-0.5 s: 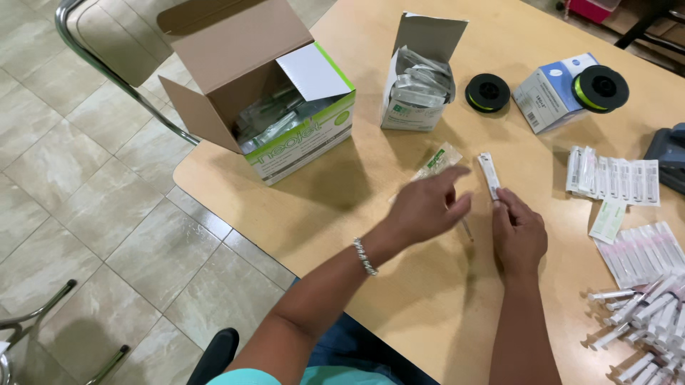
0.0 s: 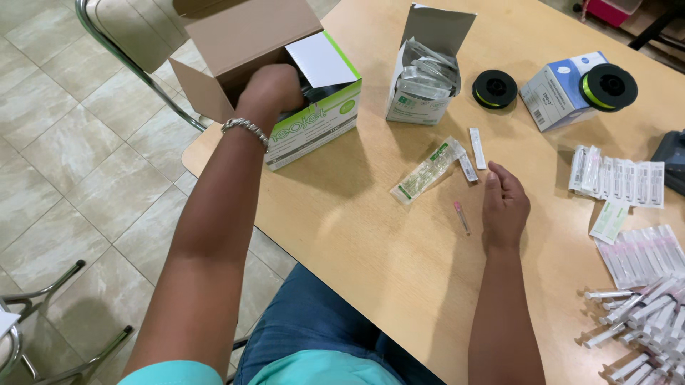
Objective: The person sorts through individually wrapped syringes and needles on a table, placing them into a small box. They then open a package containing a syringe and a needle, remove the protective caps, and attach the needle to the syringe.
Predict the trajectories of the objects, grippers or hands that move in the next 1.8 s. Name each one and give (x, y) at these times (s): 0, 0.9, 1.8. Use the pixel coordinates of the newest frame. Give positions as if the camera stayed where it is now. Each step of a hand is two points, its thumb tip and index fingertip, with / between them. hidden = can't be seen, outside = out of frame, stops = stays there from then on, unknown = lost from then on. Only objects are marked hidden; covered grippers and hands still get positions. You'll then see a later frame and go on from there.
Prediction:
syringe in clear and green wrapper: hidden (347, 99) (494, 214)
left hand: (286, 103)/(286, 108) (374, 44)/(380, 51) (485, 210)/(479, 203)
right hand: (493, 176)/(491, 164) (514, 187)/(509, 179) (510, 238)/(506, 230)

